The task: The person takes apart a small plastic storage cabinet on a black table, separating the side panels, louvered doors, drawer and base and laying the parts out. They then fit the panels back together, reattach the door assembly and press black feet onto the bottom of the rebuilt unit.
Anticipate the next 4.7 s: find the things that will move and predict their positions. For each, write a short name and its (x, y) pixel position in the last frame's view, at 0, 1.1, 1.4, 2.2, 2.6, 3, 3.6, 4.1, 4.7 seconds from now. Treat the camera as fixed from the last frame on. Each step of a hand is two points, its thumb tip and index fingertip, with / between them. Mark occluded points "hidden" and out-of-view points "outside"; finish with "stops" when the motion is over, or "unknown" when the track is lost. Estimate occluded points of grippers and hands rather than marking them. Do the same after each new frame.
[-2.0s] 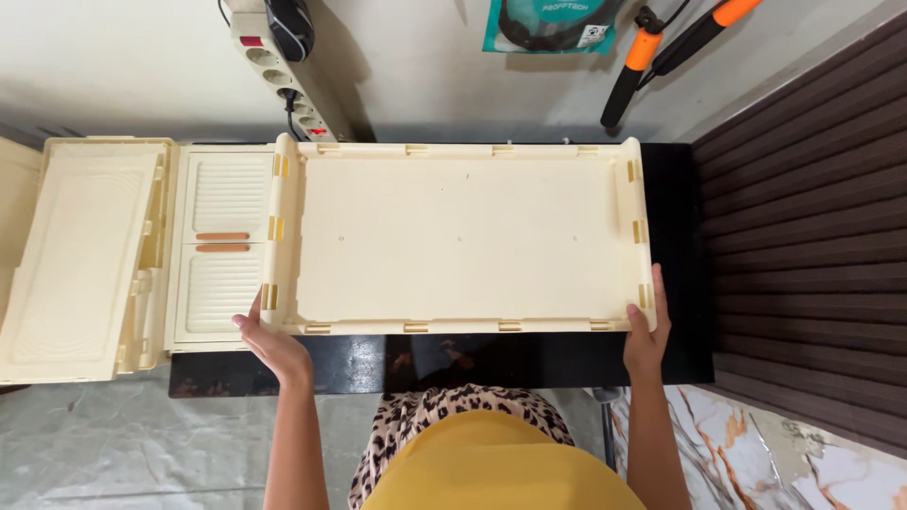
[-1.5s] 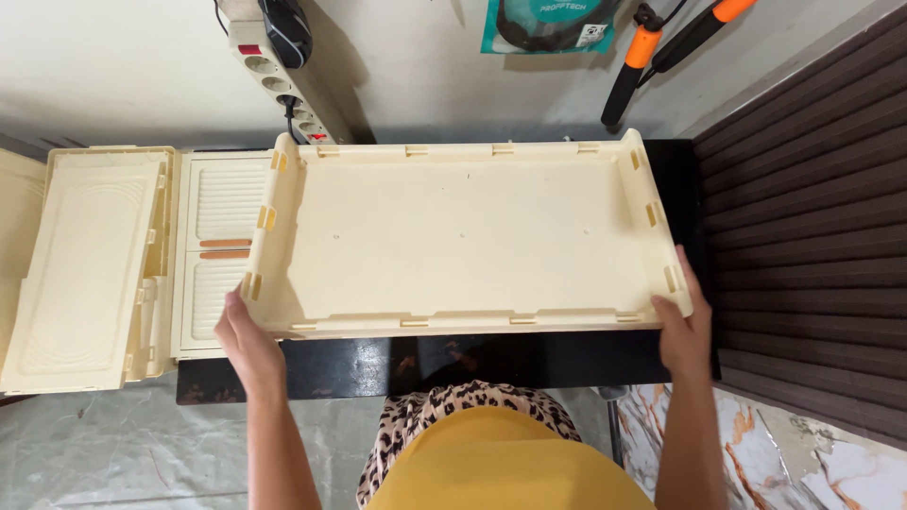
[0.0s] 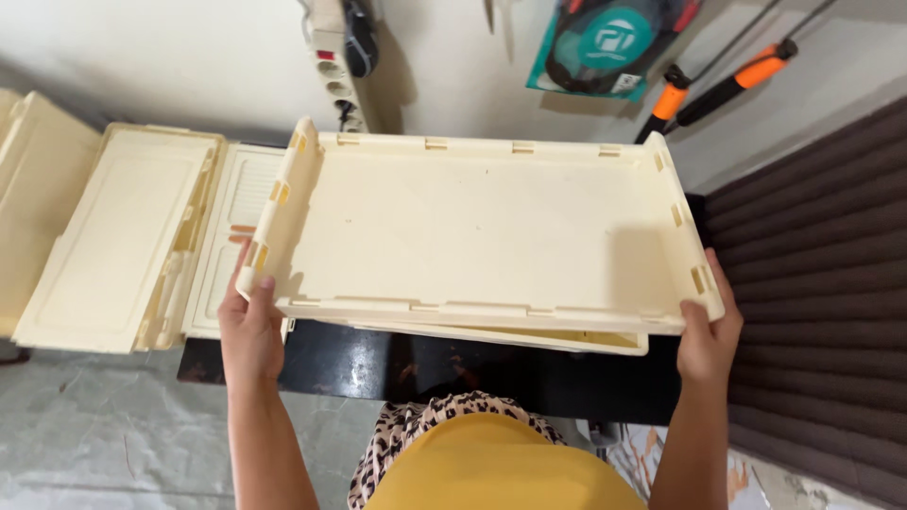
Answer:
cream plastic tray lid: (476, 229) (268, 316) (191, 345) (120, 383) (86, 288) (181, 231) (150, 223) (144, 226) (140, 225)
left hand: (271, 277)/(255, 241) outside/(81, 504) outside outside outside (49, 408)/(79, 386) (69, 350)/(105, 348) (88, 344)/(118, 346) (90, 339)/(107, 340)
right hand: (689, 301)/(707, 256) (524, 221)/(520, 205) (453, 224)/(446, 206) (307, 180)/(302, 173) (335, 166)/(353, 147) (284, 247)/(292, 237) (228, 206)/(239, 213) (199, 192)/(219, 200) (186, 198)/(208, 211)

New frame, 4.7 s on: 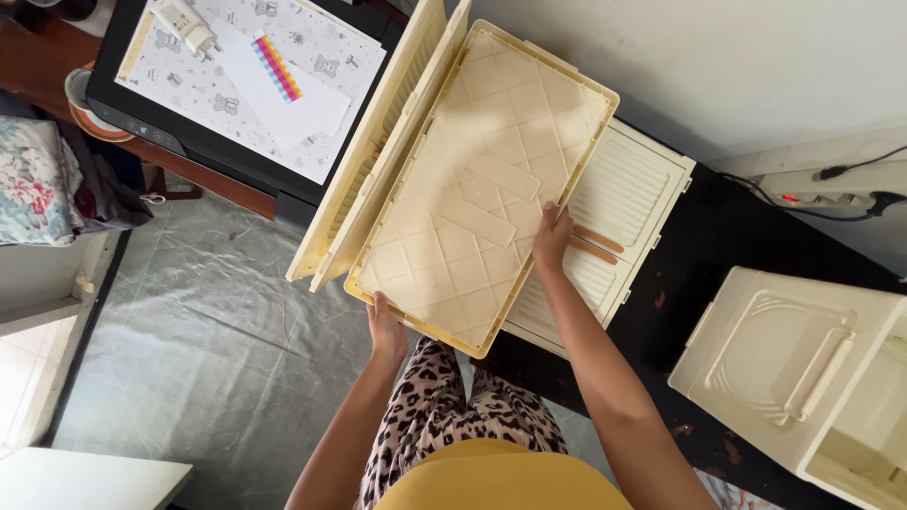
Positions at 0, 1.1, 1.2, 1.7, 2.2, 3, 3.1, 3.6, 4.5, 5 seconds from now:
cream plastic tray lid: (483, 191) (469, 204) stops
cream folding cabinet body: (815, 390) (815, 390) (815, 390) (815, 390) (815, 390) (840, 379) (838, 380) (780, 354) (766, 347) (772, 350)
cream cabinet side panel: (777, 358) (777, 358) (777, 358) (777, 358) (777, 358) (793, 364) (799, 365) (760, 350) (763, 355) (775, 365)
left hand: (375, 282)/(371, 274) (442, 311)/(460, 297) (478, 304)/(494, 285) (575, 370)/(593, 345) (684, 423)/(709, 399) (718, 430)/(742, 403) (724, 437)/(746, 415) (681, 421)/(692, 409) (674, 415)/(675, 405) (685, 416)/(678, 406)
right hand: (550, 181)/(545, 191) (597, 280)/(595, 255) (614, 316)/(611, 288) (706, 466)/(711, 429) outside outside outside outside outside outside

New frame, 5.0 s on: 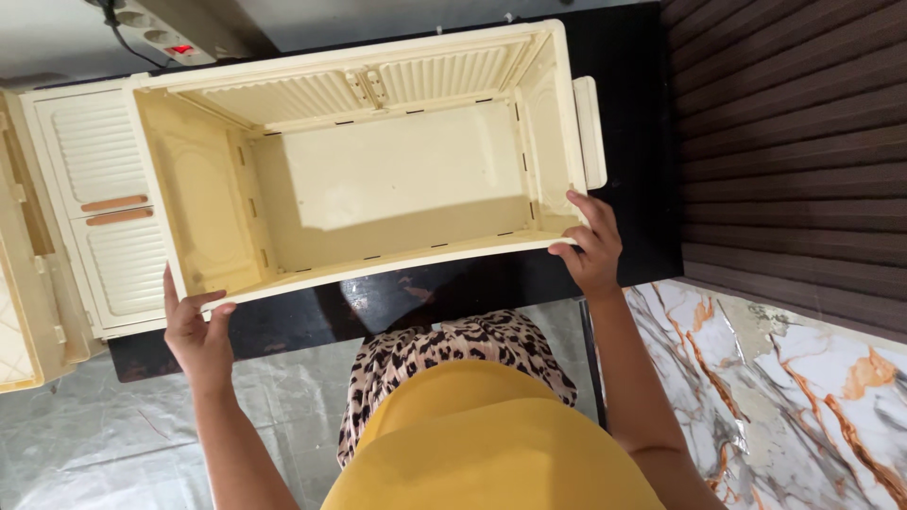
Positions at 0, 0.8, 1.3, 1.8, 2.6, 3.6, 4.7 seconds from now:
cream folding cabinet body: (376, 170) (417, 154) (408, 155) (359, 181) (356, 183) (375, 167) (442, 167)
cream cabinet side panel: (206, 201) (191, 188) (201, 198) (201, 198) (201, 198) (201, 198) (192, 187)
left hand: (237, 297)/(223, 293) (315, 297)/(284, 265) (519, 263)/(514, 238) (542, 257)/(544, 249) (541, 251)/(532, 245) (440, 238)/(431, 226) (232, 277)/(196, 242)
right hand: (541, 250)/(569, 236) (562, 236)/(575, 223) (596, 243)/(614, 208) (554, 240)/(575, 214) (535, 257)/(573, 216) (476, 247)/(472, 217) (453, 131)/(437, 104)

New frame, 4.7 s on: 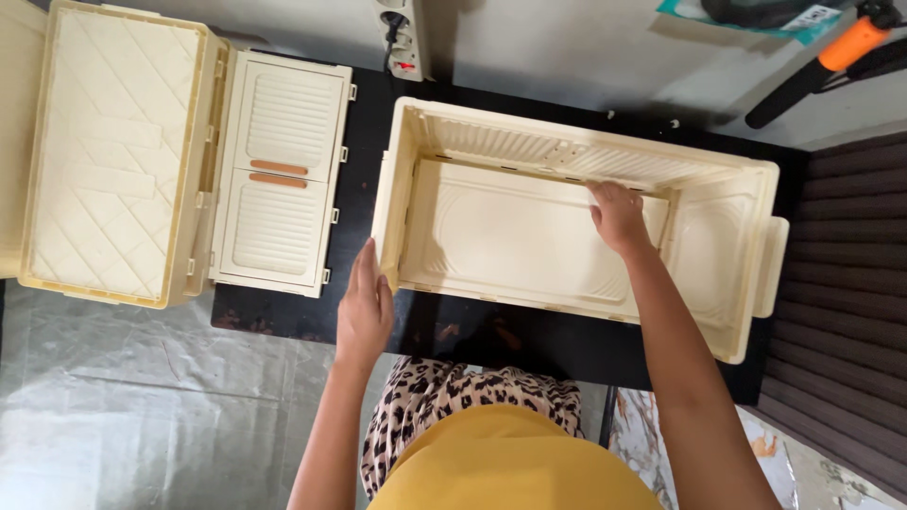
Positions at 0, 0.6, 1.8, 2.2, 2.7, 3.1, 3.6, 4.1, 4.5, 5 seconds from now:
cream folding cabinet body: (560, 229) (560, 231) (564, 232) (563, 232) (557, 231) (541, 236) (535, 237) (536, 242) (538, 245) (533, 239)
cream cabinet side panel: (397, 195) (396, 206) (402, 224) (394, 216) (402, 211) stops
left hand: (381, 278)/(367, 239) (387, 252)/(367, 212) (426, 114)/(434, 126) (419, 113)/(425, 110) (558, 167)/(562, 136) (622, 178)/(644, 135) (641, 175)/(639, 171) (626, 195)/(637, 189) (630, 201)/(651, 186) (485, 238)/(490, 203)
right hand: (589, 205)/(585, 178) (557, 201)/(555, 189) (441, 145)/(448, 136) (455, 163)/(472, 120) (736, 196)/(749, 170) (730, 168)/(725, 151) (730, 169)/(709, 170) (729, 166)/(710, 168) (706, 198)/(723, 166) (691, 232)/(677, 210)

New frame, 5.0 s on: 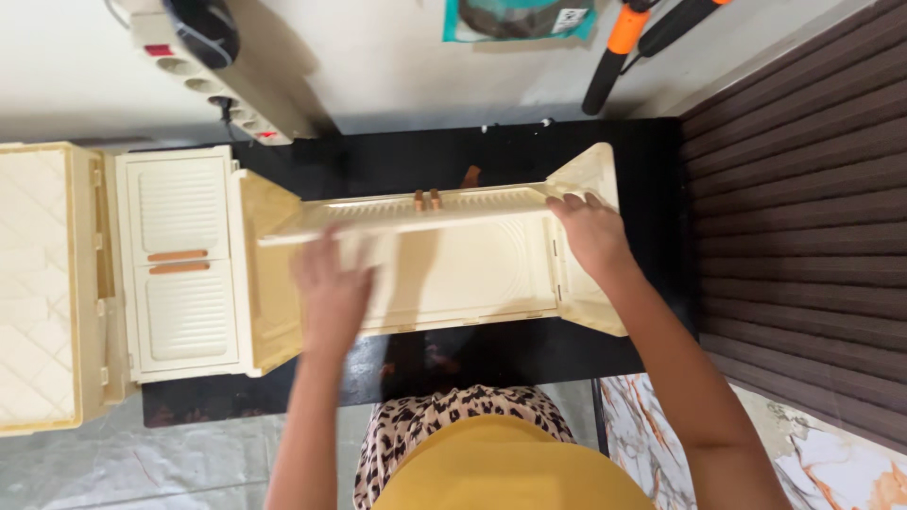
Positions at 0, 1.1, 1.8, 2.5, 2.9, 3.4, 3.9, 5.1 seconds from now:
cream cabinet side panel: (269, 276) (272, 260) (280, 260) (307, 258) (347, 263) (359, 264) (357, 265) (371, 267)
left hand: (376, 275)/(369, 242) (267, 319)/(252, 280) (283, 323)/(267, 277) (337, 321)/(321, 278) (412, 307)/(392, 268) (431, 303)/(417, 264) (426, 307)/(405, 271) (322, 318)/(315, 296)
right hand: (571, 218)/(554, 201) (546, 292)/(544, 265) (576, 301)/(590, 285) (601, 300)/(610, 280) (574, 305)/(583, 286) (545, 309)/(562, 288) (491, 316)/(485, 284) (464, 315)/(463, 283)

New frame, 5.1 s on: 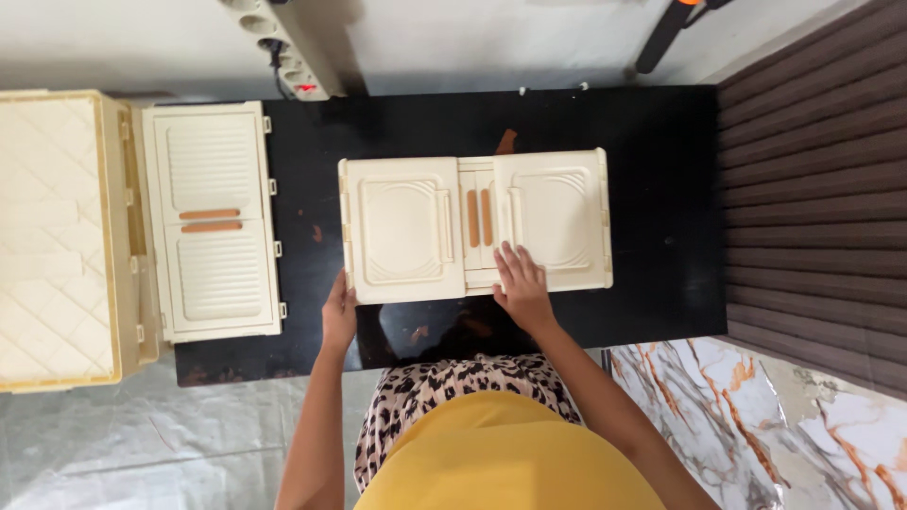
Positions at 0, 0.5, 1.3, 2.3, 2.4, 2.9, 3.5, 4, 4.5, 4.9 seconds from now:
cream cabinet side panel: (404, 229) (412, 232) (416, 235) (420, 239) (420, 239) (418, 238) (417, 235) (419, 236) (416, 230) (420, 246)
left hand: (353, 281)/(345, 259) (362, 264)/(358, 250) (365, 197)/(360, 191) (363, 198)/(362, 201) (361, 197)/(360, 201) (369, 221)/(365, 208) (367, 219)/(363, 212) (361, 235)/(364, 225) (370, 266)/(367, 245) (362, 282)/(365, 269)
right hand: (495, 280)/(496, 247) (485, 232)/(491, 199) (358, 193)/(358, 155) (349, 208)/(368, 168) (348, 210)/(367, 168) (344, 208)/(362, 165) (345, 216)/(361, 163) (343, 218)/(360, 161) (342, 218)/(353, 161) (354, 240)/(375, 201)

